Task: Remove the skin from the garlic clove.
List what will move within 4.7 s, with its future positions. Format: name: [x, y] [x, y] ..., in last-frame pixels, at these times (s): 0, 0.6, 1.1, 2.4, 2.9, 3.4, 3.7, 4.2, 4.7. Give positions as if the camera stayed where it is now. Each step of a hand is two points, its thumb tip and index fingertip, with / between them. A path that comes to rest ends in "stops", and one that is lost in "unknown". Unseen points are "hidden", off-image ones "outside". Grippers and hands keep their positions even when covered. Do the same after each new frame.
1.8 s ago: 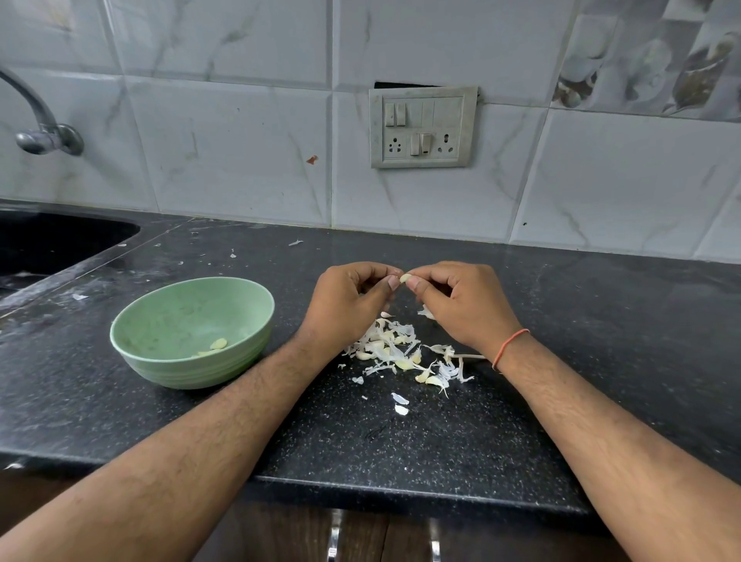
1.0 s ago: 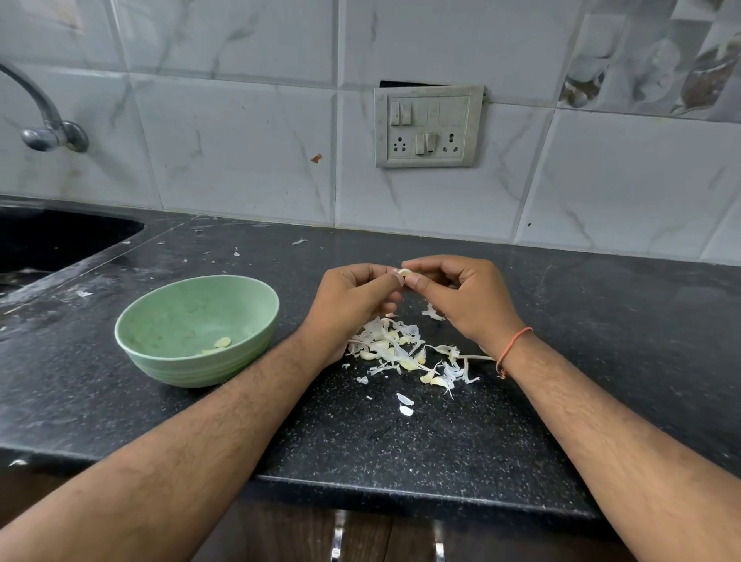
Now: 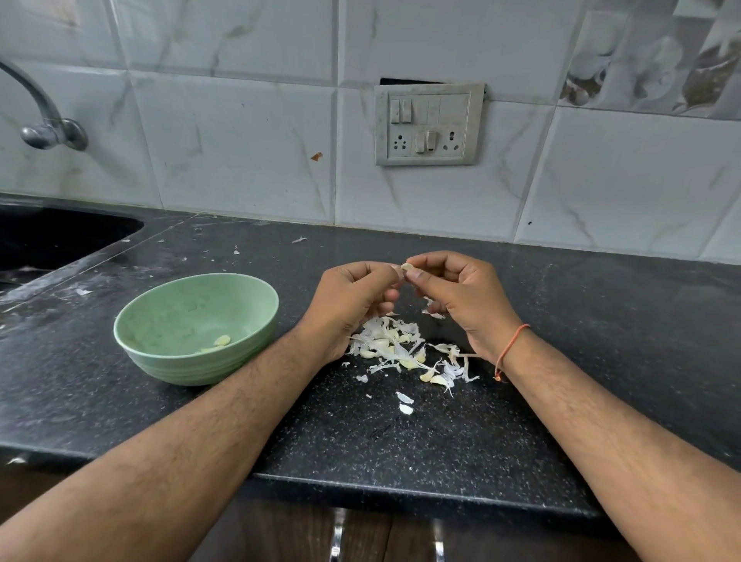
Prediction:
small garlic clove: [405, 269] [402, 274] [420, 252] [404, 283] [408, 277] [409, 279] [408, 277] [411, 291] [411, 293]
left hand: [400, 276]/[402, 279] [398, 279]/[399, 279] [401, 272]/[394, 295] [400, 285]/[402, 286] [400, 277]/[403, 282] [401, 282]/[407, 276] [406, 284]/[410, 276] [413, 294]/[416, 291] [410, 297]/[413, 294]
right hand: [411, 273]/[411, 265] [407, 281]/[404, 272] [424, 263]/[419, 256] [411, 284]/[408, 277] [417, 280]/[416, 277] [417, 276]/[415, 274] [415, 280]/[416, 272] [417, 291]/[416, 283] [417, 294]/[415, 286]

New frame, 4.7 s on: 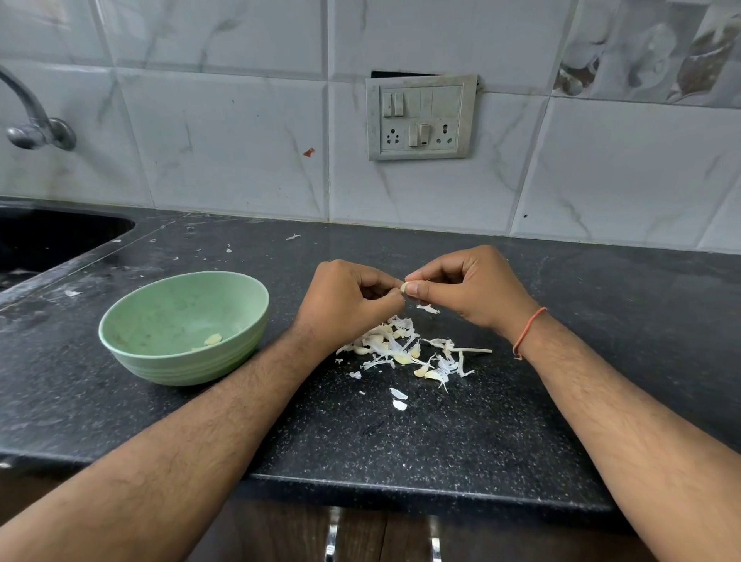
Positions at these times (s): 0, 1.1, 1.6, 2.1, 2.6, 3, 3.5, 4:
small garlic clove: [404, 287] [402, 278] [404, 283] [400, 272] [410, 278] [412, 280] [399, 275] [400, 277]
left hand: [403, 291]/[406, 288] [394, 279]/[396, 286] [394, 273]/[397, 281] [392, 269]/[392, 274] [388, 277]/[382, 298] [373, 271]/[378, 301] [396, 267]/[397, 274] [391, 270]/[395, 280]

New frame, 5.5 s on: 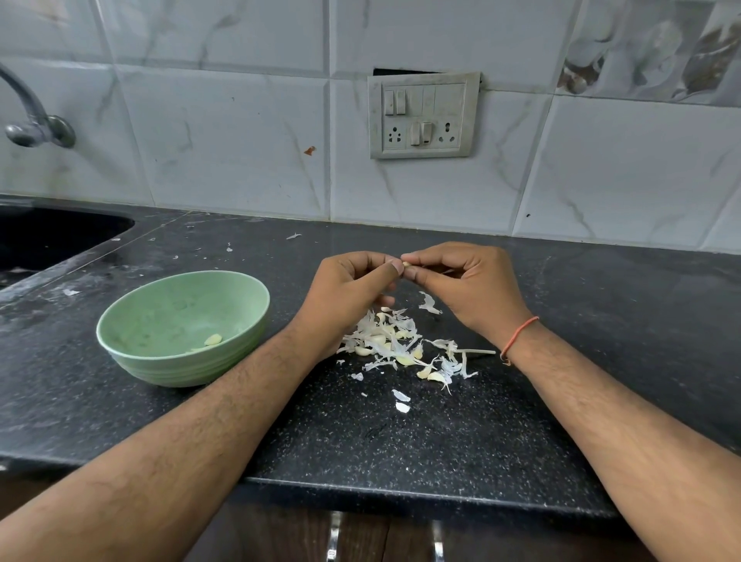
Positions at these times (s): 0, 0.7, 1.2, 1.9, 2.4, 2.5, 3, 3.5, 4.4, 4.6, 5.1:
small garlic clove: [404, 265] [410, 255] [407, 263] [418, 250] [402, 261] [403, 262] [405, 268] [410, 261] [401, 267] [400, 260] [403, 259]
left hand: [395, 265]/[400, 270] [395, 272]/[393, 287] [398, 262]/[402, 266] [384, 264]/[395, 272] [394, 261]/[396, 266] [397, 262]/[398, 267] [399, 270]/[400, 271] [400, 264]/[403, 272] [398, 277]/[394, 253] [394, 272]/[393, 253] [402, 273]/[405, 267]
right hand: [409, 271]/[409, 256] [415, 267]/[415, 251] [409, 271]/[411, 258] [421, 262]/[420, 250] [411, 263]/[410, 264] [412, 263]/[409, 267] [411, 268]/[408, 274] [420, 260]/[413, 264] [410, 263]/[406, 261] [409, 257]/[405, 260] [405, 271]/[412, 261]

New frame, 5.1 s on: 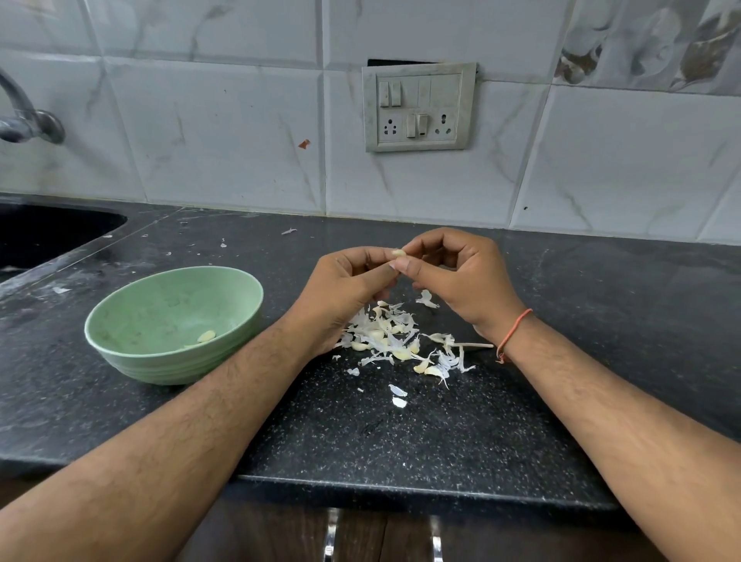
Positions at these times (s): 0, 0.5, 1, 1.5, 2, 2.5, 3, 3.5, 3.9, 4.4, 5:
small garlic clove: [398, 253] [402, 253] [399, 253] [398, 263] [414, 239] [406, 254] [409, 266] [409, 272] [406, 276] [403, 258] [405, 257]
left hand: [398, 266]/[401, 260] [392, 260]/[390, 240] [393, 260]/[393, 241] [392, 266]/[395, 246] [400, 295]/[404, 268] [396, 260]/[399, 258] [399, 271]/[400, 268] [402, 275]/[404, 271] [400, 281]/[397, 285] [393, 283]/[395, 287] [398, 286]/[408, 282]
right hand: [401, 264]/[408, 254] [413, 261]/[408, 250] [411, 260]/[406, 251] [402, 270]/[401, 261] [419, 251]/[413, 242] [410, 265]/[407, 250] [411, 273]/[411, 263] [412, 278]/[412, 269] [408, 282]/[408, 271] [414, 265]/[404, 266] [415, 265]/[408, 255]

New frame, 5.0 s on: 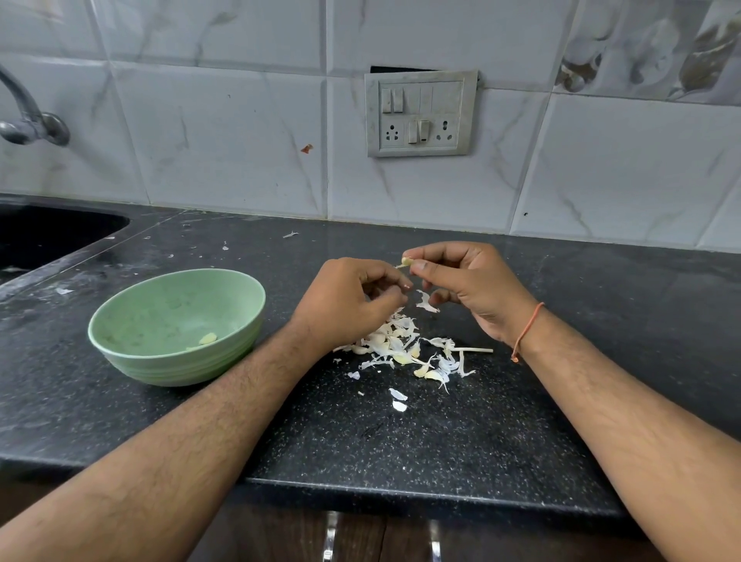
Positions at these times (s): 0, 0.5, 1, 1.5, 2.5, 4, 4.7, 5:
small garlic clove: [406, 262] [405, 262] [409, 261] [405, 252] [399, 256] [351, 231] [210, 336] [210, 336]
left hand: [399, 290]/[409, 287] [396, 262]/[398, 263] [395, 261]/[403, 265] [389, 253]/[397, 251] [387, 260]/[392, 247] [345, 233]/[343, 230] [237, 279]/[228, 286] [393, 298]/[376, 318]
right hand: [416, 269]/[409, 260] [413, 265]/[412, 263] [423, 259]/[415, 261] [416, 309]/[421, 297] [420, 308]/[423, 293] [366, 249]/[403, 225] [289, 298]/[329, 281] [399, 305]/[411, 327]

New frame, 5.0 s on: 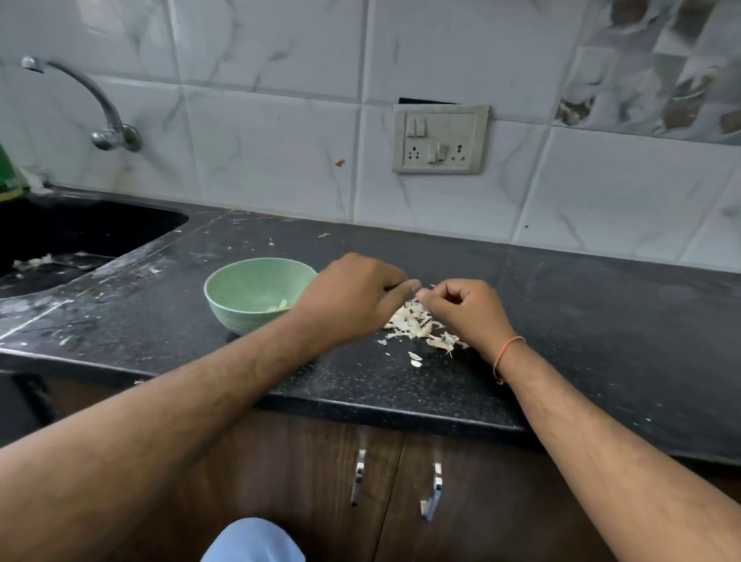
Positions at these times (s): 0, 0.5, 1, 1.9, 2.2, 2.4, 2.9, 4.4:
thin garlic sliver with skin: hidden hidden hidden [427, 331] [419, 304] [419, 301] [417, 296] hidden
left hand: [417, 282]/[402, 297] [398, 290]/[413, 286] [409, 305]/[420, 301] [426, 326]/[420, 327] [422, 303]/[415, 310] [416, 299]/[417, 302] [411, 292]/[410, 299] [395, 306]/[409, 305]
right hand: [418, 291]/[426, 308] [425, 336]/[426, 324] [426, 338]/[431, 335] [425, 331]/[431, 331] [425, 315]/[421, 309] [424, 308]/[420, 298] [426, 300]/[419, 292] [405, 320]/[415, 325]

